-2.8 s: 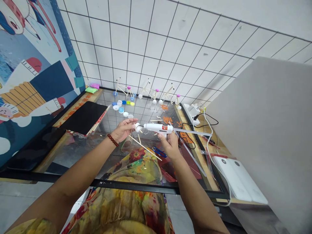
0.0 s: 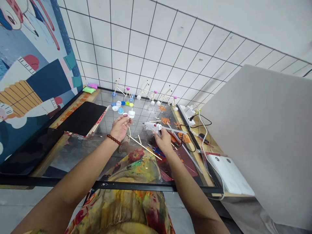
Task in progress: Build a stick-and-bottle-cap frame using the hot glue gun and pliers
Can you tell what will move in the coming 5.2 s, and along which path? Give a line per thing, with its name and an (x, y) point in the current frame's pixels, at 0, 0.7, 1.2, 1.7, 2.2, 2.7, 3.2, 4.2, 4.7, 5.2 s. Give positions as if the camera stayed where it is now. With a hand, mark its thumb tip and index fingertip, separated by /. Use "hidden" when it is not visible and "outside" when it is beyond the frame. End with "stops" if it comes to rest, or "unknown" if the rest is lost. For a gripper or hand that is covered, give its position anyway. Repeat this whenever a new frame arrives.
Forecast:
white bottle-cap wheel on a stick axle: (131, 114) (136, 125) (136, 126) (145, 124) (138, 120) (146, 129) stops
left hand: (130, 118)/(126, 116) (121, 111)/(119, 113) (120, 109)/(123, 116) (141, 123)/(141, 124) (137, 120)/(136, 117) (146, 131)/(145, 126) (146, 132)/(145, 126) (146, 135)/(145, 129) stops
right hand: (154, 132)/(155, 128) (148, 133)/(143, 130) (139, 127)/(134, 123) (146, 128)/(147, 123) (149, 132)/(151, 126) (147, 135)/(147, 128) (148, 135)/(148, 129) (148, 135)/(148, 130) (148, 136)/(148, 130) (152, 132)/(150, 131)

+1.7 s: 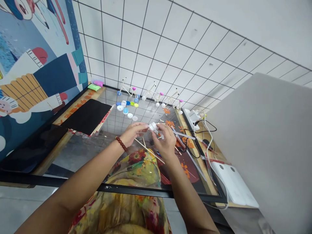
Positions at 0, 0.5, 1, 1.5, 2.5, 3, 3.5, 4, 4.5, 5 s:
white bottle-cap wheel on a stick axle: (153, 127) (146, 122) (153, 133) stops
left hand: (149, 126)/(148, 126) (145, 123)/(144, 119) (154, 135)/(152, 129) (154, 136)/(152, 129) (153, 139)/(153, 132) (153, 139)/(152, 132) (153, 138)/(153, 130) stops
right hand: (153, 131)/(155, 126) (156, 136)/(159, 130) (154, 139)/(155, 131) (155, 138)/(155, 132) (155, 139)/(155, 133) (155, 139)/(156, 133) (160, 136)/(157, 134) (160, 135)/(157, 137) (157, 138)/(156, 133) (155, 139)/(155, 133)

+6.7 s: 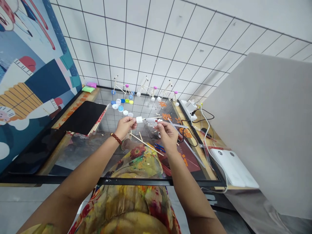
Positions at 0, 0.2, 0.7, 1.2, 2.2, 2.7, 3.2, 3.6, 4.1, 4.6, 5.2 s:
white bottle-cap wheel on a stick axle: (139, 120) (134, 117) (132, 126) (132, 126) (133, 127) (133, 129) (133, 128) stops
left hand: (138, 118)/(136, 122) (133, 116)/(132, 120) (130, 121)/(128, 124) (123, 115)/(121, 116) (129, 125)/(131, 125) (132, 129)/(133, 125) (129, 121)/(127, 117) (125, 117)/(123, 119) (131, 128)/(132, 124) (131, 125)/(132, 126) (131, 124)/(132, 125)
right hand: (159, 125)/(157, 124) (158, 125)/(156, 124) (146, 144)/(145, 146) (155, 130)/(158, 128) (143, 128)/(139, 124) (139, 126)/(136, 127) (139, 126)/(137, 127) (138, 127)/(137, 125) (139, 126)/(137, 127) stops

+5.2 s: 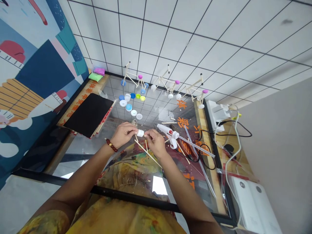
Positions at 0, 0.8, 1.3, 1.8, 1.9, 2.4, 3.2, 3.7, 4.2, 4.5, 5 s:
white bottle-cap wheel on a stick axle: (140, 133) (139, 131) (141, 134) (149, 139) (149, 139) (147, 141) (148, 142) (141, 131) stops
short wooden stick: (146, 145) (146, 145) (146, 145) (146, 145) (146, 145) (146, 145) (146, 145) (146, 146) (148, 138) (146, 133) (148, 137)
short wooden stick: (137, 138) (137, 138) (139, 138) (141, 138) (139, 136) (137, 134) (136, 132) (140, 136) (139, 136) (139, 137) (124, 168)
left hand: (137, 131)/(139, 133) (131, 132)/(136, 126) (142, 138)/(144, 132) (140, 135)/(140, 128) (137, 130)/(136, 131) (142, 141)/(145, 142) (144, 144)/(142, 145) (137, 132)/(138, 134) (136, 136)/(136, 135) (135, 136)/(135, 134) (122, 141)/(121, 146)
right hand: (146, 134)/(143, 136) (150, 156)/(149, 155) (152, 148)/(150, 145) (154, 142)/(152, 142) (154, 142)/(153, 143) (154, 145)/(151, 145) (153, 144)/(150, 145) (149, 147)/(148, 147) (151, 140)/(149, 141) (150, 136)/(148, 137) (153, 140)/(151, 140)

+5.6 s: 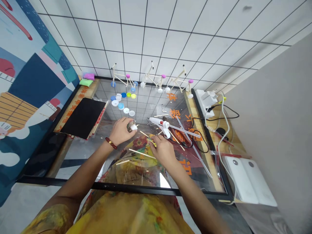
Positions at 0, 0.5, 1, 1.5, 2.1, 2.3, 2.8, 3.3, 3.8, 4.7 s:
white hot glue gun: (161, 125) (161, 125) (161, 125) (161, 125) (161, 125) (156, 125) (149, 129) stops
white bottle-cap wheel on a stick axle: (134, 127) (133, 125) (127, 120) (130, 125) stops
left hand: (135, 130)/(134, 122) (126, 126)/(126, 118) (129, 124)/(128, 119) (130, 127)/(130, 120) (133, 131)/(129, 125) stops
right hand: (150, 142)/(151, 140) (144, 135)/(143, 135) (147, 138)/(146, 136) (144, 134)/(143, 135) (158, 129)/(162, 128) (154, 130)/(155, 126) (147, 135)/(148, 130) stops

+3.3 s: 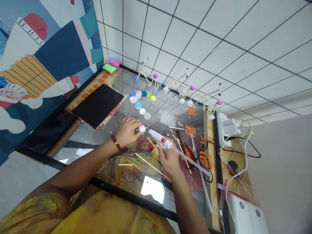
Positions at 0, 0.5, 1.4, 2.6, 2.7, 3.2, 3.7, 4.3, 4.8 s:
white hot glue gun: (161, 140) (163, 140) (162, 140) (177, 138) stops
short wooden stick: (152, 143) (152, 143) (152, 143) (152, 143) (152, 143) (156, 137) (159, 141) (154, 142) (155, 134)
right hand: (158, 145)/(159, 140) (159, 145)/(160, 140) (159, 145)/(160, 140) (175, 152)/(180, 150) (171, 154)/(173, 153) (156, 141)/(156, 142) (156, 143)/(158, 141) (154, 143)/(152, 143) (155, 134)/(154, 135)

